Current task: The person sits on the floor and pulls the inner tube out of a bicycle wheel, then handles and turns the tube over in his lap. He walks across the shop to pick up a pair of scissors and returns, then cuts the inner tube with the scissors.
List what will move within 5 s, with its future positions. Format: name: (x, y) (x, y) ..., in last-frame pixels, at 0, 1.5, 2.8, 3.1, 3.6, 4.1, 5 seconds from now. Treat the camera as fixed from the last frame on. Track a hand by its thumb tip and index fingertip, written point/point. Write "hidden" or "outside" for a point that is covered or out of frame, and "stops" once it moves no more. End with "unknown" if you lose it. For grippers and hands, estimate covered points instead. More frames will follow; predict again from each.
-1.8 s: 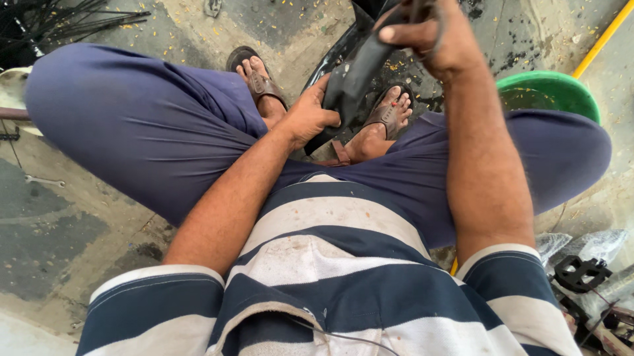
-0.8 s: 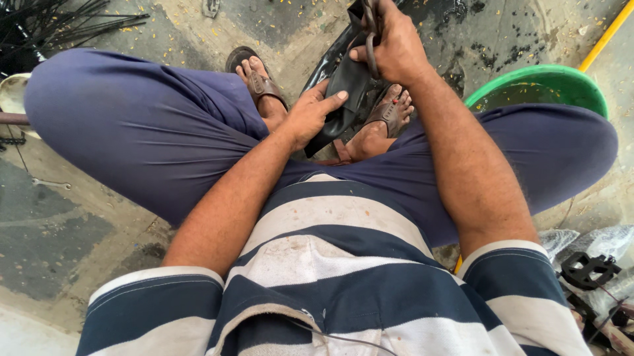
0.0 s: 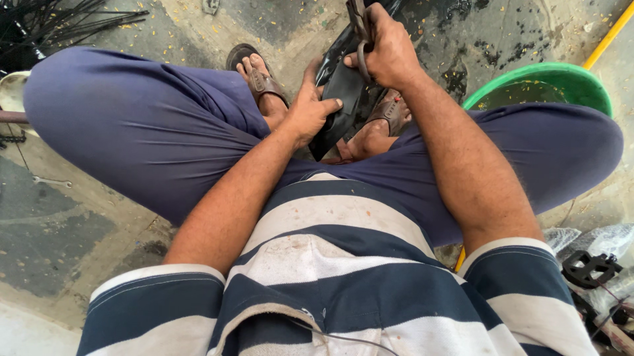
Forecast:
large metal scissors: (361, 28) (380, 32) outside (405, 1) (343, 53) (339, 46) (334, 44)
small black rubber piece: (342, 91) hidden (335, 52) outside (283, 5) (293, 9) (290, 18)
long black inner tube: (342, 57) (349, 33) (364, 11) stops
left hand: (337, 104)/(318, 60) (341, 105)/(315, 35) (349, 65)/(347, 47) (284, 2)/outside (294, 12)/outside (297, 18)/outside (306, 35)/outside
right hand: (347, 61)/(367, 25) (376, 66)/(390, 45) (361, 57)/(375, 18) (369, 81)/(378, 42) (333, 116)/(360, 59) (327, 110)/(358, 63) (328, 108)/(359, 71)

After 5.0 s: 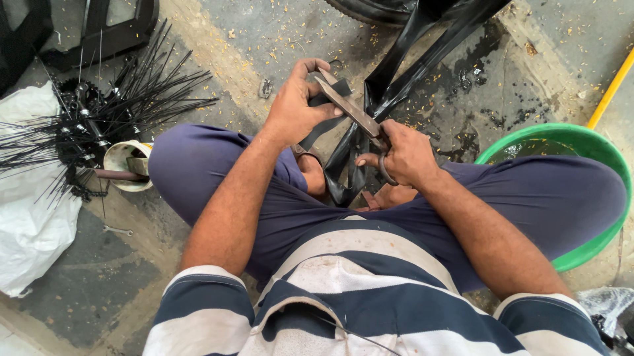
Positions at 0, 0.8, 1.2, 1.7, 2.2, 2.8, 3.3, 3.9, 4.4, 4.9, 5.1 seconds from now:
large metal scissors: (361, 118) (394, 93) (433, 83) (389, 97) (366, 110) (365, 112) (367, 113) (383, 103) (437, 84) (445, 81) (437, 81)
small black rubber piece: (329, 102) (349, 100) (364, 121) (330, 89) (319, 90) (316, 92) (326, 97) (334, 99) (359, 99) (363, 102) (355, 96)
left hand: (340, 113)/(325, 68) (348, 91)/(333, 50) (355, 130)/(365, 95) (336, 84)/(336, 71) (328, 82)/(327, 67) (327, 83)/(326, 68) (336, 93)/(336, 79) (345, 98)/(341, 78) (354, 105)/(345, 68) (366, 110)/(357, 68) (365, 98)/(343, 54)
right hand: (357, 164)/(381, 136) (358, 134)/(370, 118) (387, 116)/(404, 99) (373, 136)/(392, 110) (357, 157)/(382, 124) (357, 155)/(383, 131) (357, 156)/(383, 132) (368, 137)/(385, 126) (382, 123)/(399, 108) (384, 120)/(403, 102) (380, 122)/(397, 104)

